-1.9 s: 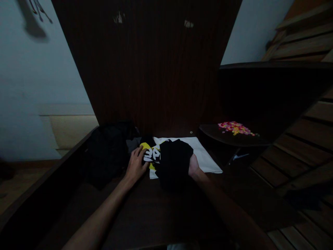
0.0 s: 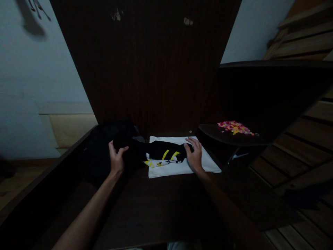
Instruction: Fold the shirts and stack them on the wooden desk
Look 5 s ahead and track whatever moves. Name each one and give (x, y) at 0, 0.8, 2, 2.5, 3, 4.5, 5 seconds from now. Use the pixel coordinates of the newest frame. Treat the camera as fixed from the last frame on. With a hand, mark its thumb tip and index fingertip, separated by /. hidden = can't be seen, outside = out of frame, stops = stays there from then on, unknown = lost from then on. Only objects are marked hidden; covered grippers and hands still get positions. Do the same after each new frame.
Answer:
black printed T-shirt: (155, 153) (154, 156) (167, 155) (167, 159) (168, 158) (162, 158) (158, 159)
right hand: (185, 145)/(184, 141) (190, 143)/(189, 142) (184, 143)/(183, 143) (171, 156)/(168, 158) (160, 174)/(154, 163) (193, 142)/(190, 143) (194, 141)/(191, 144)

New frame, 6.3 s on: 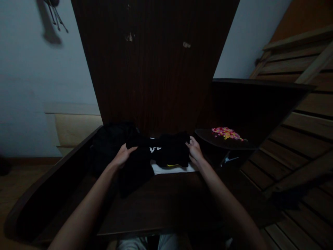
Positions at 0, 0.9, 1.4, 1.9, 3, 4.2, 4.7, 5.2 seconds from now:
black printed T-shirt: (153, 156) (162, 164) (161, 162) (157, 165) (159, 168) (154, 188) (152, 153) (154, 169)
left hand: (139, 146)/(137, 144) (141, 150)/(143, 152) (147, 160)/(150, 152) (136, 142)/(136, 147) (133, 153)/(129, 152) (142, 161)/(144, 160) (111, 133)/(110, 130) (128, 148)/(128, 140)
right hand: (183, 141)/(185, 138) (181, 149)/(181, 151) (172, 158)/(169, 155) (181, 143)/(179, 147) (186, 157)/(190, 159) (168, 177)/(166, 178) (198, 139)/(199, 138) (185, 152)/(186, 144)

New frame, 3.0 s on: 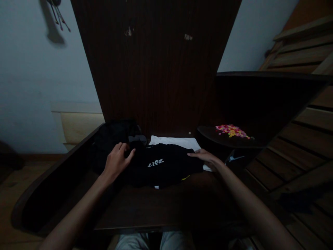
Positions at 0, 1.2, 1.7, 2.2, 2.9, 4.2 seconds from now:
black printed T-shirt: (160, 166) (154, 185) (152, 151) (155, 167) (161, 166) (159, 179)
left hand: (133, 150)/(130, 149) (143, 159)/(145, 157) (111, 131)/(111, 127) (129, 145)/(129, 138) (138, 190)/(141, 174) (122, 171)/(131, 171)
right hand: (188, 155)/(192, 157) (169, 175)/(167, 175) (201, 137)/(201, 136) (187, 150)/(189, 142) (164, 186)/(160, 181) (191, 170)/(188, 172)

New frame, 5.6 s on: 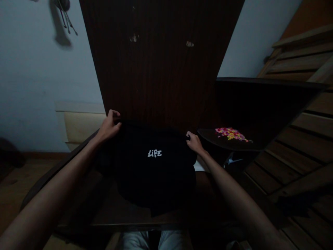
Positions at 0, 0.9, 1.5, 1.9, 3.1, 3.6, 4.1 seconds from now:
black printed T-shirt: (155, 168) (156, 177) (155, 175) (159, 174) (158, 179) (159, 171) (154, 174)
left hand: (123, 124)/(121, 116) (123, 169)/(124, 174) (117, 163)/(120, 162) (125, 169)/(123, 144) (126, 211)/(132, 175) (131, 172)/(134, 170) (123, 162)/(120, 151)
right hand: (186, 140)/(185, 140) (186, 178)/(192, 184) (189, 159)/(185, 156) (189, 169)/(185, 154) (195, 211)/(184, 186) (190, 182)/(184, 180) (191, 176)/(186, 174)

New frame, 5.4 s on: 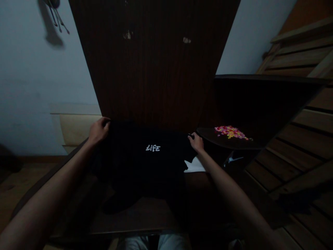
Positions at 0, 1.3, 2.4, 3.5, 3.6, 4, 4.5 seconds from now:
black printed T-shirt: (148, 169) (151, 175) (152, 189) (150, 188) (151, 188) (150, 188) (156, 192)
left hand: (110, 125)/(112, 122) (131, 172)/(124, 173) (140, 171)/(142, 168) (110, 132)/(106, 133) (107, 129)/(104, 129) (103, 138)/(97, 138) (118, 165)/(119, 168)
right hand: (188, 138)/(188, 138) (179, 168)/(188, 176) (196, 207)/(185, 193) (171, 157)/(171, 150) (175, 161)/(175, 152) (183, 156)/(188, 163) (191, 163)/(195, 167)

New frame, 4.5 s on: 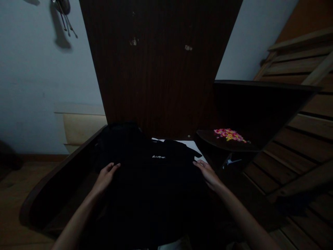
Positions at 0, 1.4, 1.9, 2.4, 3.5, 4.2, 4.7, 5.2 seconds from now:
left hand: (121, 163)/(121, 167) (104, 134)/(100, 135) (102, 144)/(99, 141) (109, 152)/(106, 152) (107, 142)/(102, 143) (107, 142)/(102, 144) (139, 162)/(139, 161) (127, 163)/(125, 166)
right hand: (191, 163)/(194, 167) (197, 149)/(199, 151) (197, 151)/(202, 149) (196, 156)/(202, 149) (200, 159)/(205, 152) (133, 146)/(133, 144) (129, 145)/(132, 141) (133, 138)/(134, 137)

